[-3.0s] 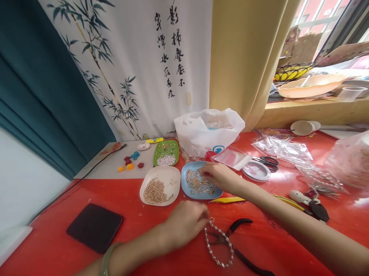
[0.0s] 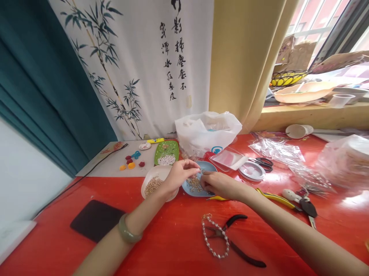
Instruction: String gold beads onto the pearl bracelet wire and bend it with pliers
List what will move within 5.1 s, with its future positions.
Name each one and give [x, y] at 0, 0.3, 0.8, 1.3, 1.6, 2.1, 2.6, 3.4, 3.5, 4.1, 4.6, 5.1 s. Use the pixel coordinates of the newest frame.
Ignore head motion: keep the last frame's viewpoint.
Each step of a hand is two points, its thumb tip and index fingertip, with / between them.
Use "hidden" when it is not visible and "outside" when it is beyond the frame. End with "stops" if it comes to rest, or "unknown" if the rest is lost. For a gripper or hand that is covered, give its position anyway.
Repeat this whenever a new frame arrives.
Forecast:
left hand: [201, 170]/[200, 169] [198, 172]/[197, 171] [204, 178]/[202, 177] [205, 179]/[203, 176] [205, 180]/[204, 176] [206, 180]/[203, 177] [206, 180]/[201, 176] [208, 185]/[202, 177] [208, 188]/[203, 179] [206, 210]/[210, 214] [201, 210]/[203, 216] [203, 200]/[210, 201]
right hand: [202, 190]/[199, 184] [201, 184]/[199, 178] [208, 178]/[205, 180] [211, 175]/[208, 178] [211, 178]/[207, 180] [213, 178]/[208, 180] [210, 183]/[204, 183] [204, 186]/[210, 187] [206, 189]/[208, 189] [217, 192]/[218, 195] [225, 250]/[219, 255] [223, 261]/[220, 258]

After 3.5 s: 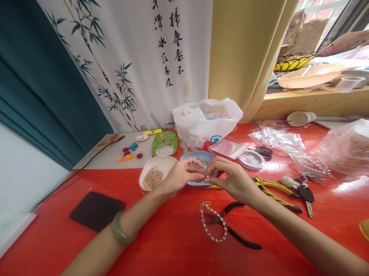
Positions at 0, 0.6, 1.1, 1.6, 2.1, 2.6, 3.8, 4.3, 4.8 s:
pearl bracelet: [213, 222] [214, 222] [210, 221] [212, 218] [211, 218] [217, 212] [218, 226] [215, 216] [217, 217]
left hand: [207, 176]/[202, 168] [205, 198]/[209, 202] [200, 198]/[202, 203] [202, 189]/[210, 189] [212, 195]/[213, 193] [215, 198]/[213, 188] [221, 212]/[220, 203] [216, 196]/[216, 196] [218, 198]/[221, 200]
right hand: [205, 178]/[207, 178] [216, 181]/[218, 183] [224, 235]/[218, 240] [222, 245]/[218, 242] [214, 241]/[218, 237] [218, 203]/[224, 202] [223, 203]/[221, 210] [222, 203]/[226, 207] [220, 206]/[223, 209]

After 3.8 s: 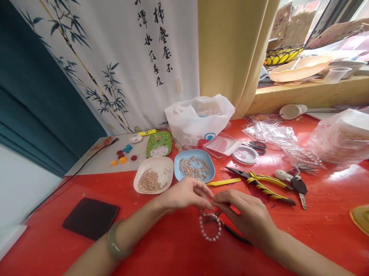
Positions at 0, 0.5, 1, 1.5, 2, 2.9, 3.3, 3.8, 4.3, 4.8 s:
pearl bracelet: [210, 225] [207, 215] [209, 216] [209, 216] [210, 217] [213, 223] [190, 196] [185, 197] hidden hidden
black-handled pliers: [227, 226] [227, 226] [227, 226] [227, 226] [227, 226] [227, 226] [227, 226] [227, 216] [229, 168] [216, 177]
small white pearl bead: hidden [218, 200] [218, 201] [218, 199] [221, 198] [208, 179] [203, 172] [201, 170] [198, 167] [197, 166]
left hand: [214, 210]/[214, 201] [210, 194]/[210, 195] [212, 196]/[215, 198] [213, 197]/[218, 195] [220, 198]/[223, 195] [226, 203]/[231, 203] [205, 174]/[208, 175] [204, 172]/[205, 172] [200, 168]/[202, 165] [198, 167]/[201, 164]
right hand: [217, 201]/[215, 208] [215, 201]/[220, 205] [213, 204]/[216, 207] [213, 200]/[218, 204] [215, 197]/[224, 198] [222, 195]/[213, 192] [223, 206]/[220, 190] [234, 222]/[221, 202] [229, 183]/[216, 174] [210, 182]/[210, 189]

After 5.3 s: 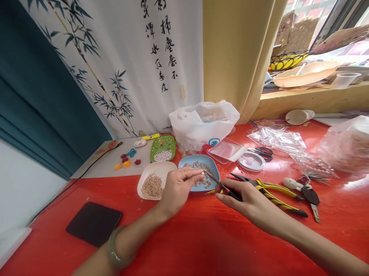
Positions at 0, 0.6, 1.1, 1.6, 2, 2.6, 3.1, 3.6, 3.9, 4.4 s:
pearl bracelet: hidden hidden [184, 207] [184, 210] hidden hidden hidden [192, 197] [190, 206] [193, 213]
black-handled pliers: [224, 188] [224, 186] [227, 196] [226, 196] [226, 194] [226, 191] [228, 190] [227, 191] [233, 183] [229, 191]
left hand: [203, 175]/[207, 172] [204, 177]/[210, 181] [204, 173]/[207, 171] [205, 175]/[208, 173] [205, 175]/[209, 177] [205, 177]/[211, 179] [201, 176]/[208, 180] [203, 175]/[205, 174] [202, 172]/[199, 173] [212, 185]/[208, 184]
right hand: [216, 193]/[223, 201] [230, 185]/[228, 185] [224, 185]/[221, 203] [225, 186]/[222, 208] [225, 185]/[222, 207] [221, 193]/[221, 200] [227, 195]/[223, 198] [227, 195]/[223, 195] [223, 189]/[221, 193] [214, 198]/[216, 206]

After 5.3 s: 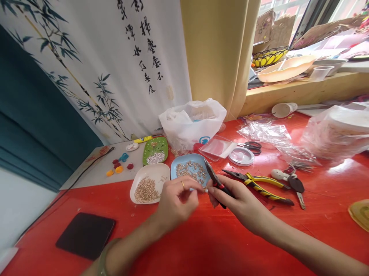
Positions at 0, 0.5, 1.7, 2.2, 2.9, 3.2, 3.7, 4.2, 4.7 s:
pearl bracelet: hidden hidden [190, 195] [190, 196] [192, 198] [195, 201] [199, 188] [198, 199] [198, 204]
black-handled pliers: [216, 182] [218, 186] [215, 191] [215, 190] [218, 192] stops
left hand: [196, 190]/[206, 196] [205, 193]/[213, 187] [193, 179]/[199, 175] [193, 180]/[199, 175] [194, 179]/[198, 179] [194, 180]/[198, 181] [197, 180]/[203, 179] [200, 183]/[200, 182] [200, 185]/[197, 182]
right hand: [209, 187]/[212, 195] [210, 188]/[219, 198] [208, 200]/[219, 214] [208, 200]/[220, 212] [214, 197]/[225, 208] [217, 193]/[218, 199] [218, 192]/[215, 195] [219, 191]/[215, 191] [220, 192]/[217, 191]

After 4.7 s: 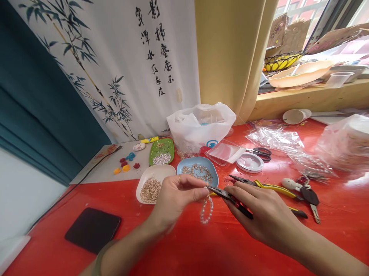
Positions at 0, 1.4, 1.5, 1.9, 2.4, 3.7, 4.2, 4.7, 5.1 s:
pearl bracelet: [206, 209] [204, 198] [207, 196] [206, 197] [209, 199] [208, 200] [205, 200] [204, 201] [202, 196]
black-handled pliers: [228, 197] [229, 195] [230, 195] [229, 196] [229, 197] [228, 198] [228, 198] [229, 198] [230, 218]
right hand: [228, 199]/[225, 197] [230, 195]/[224, 190] [230, 195]/[223, 191] [227, 196]/[223, 193] [228, 197]/[226, 199] [232, 198]/[230, 206] [233, 199]/[228, 203] [234, 198]/[232, 204] [238, 221]/[232, 223]

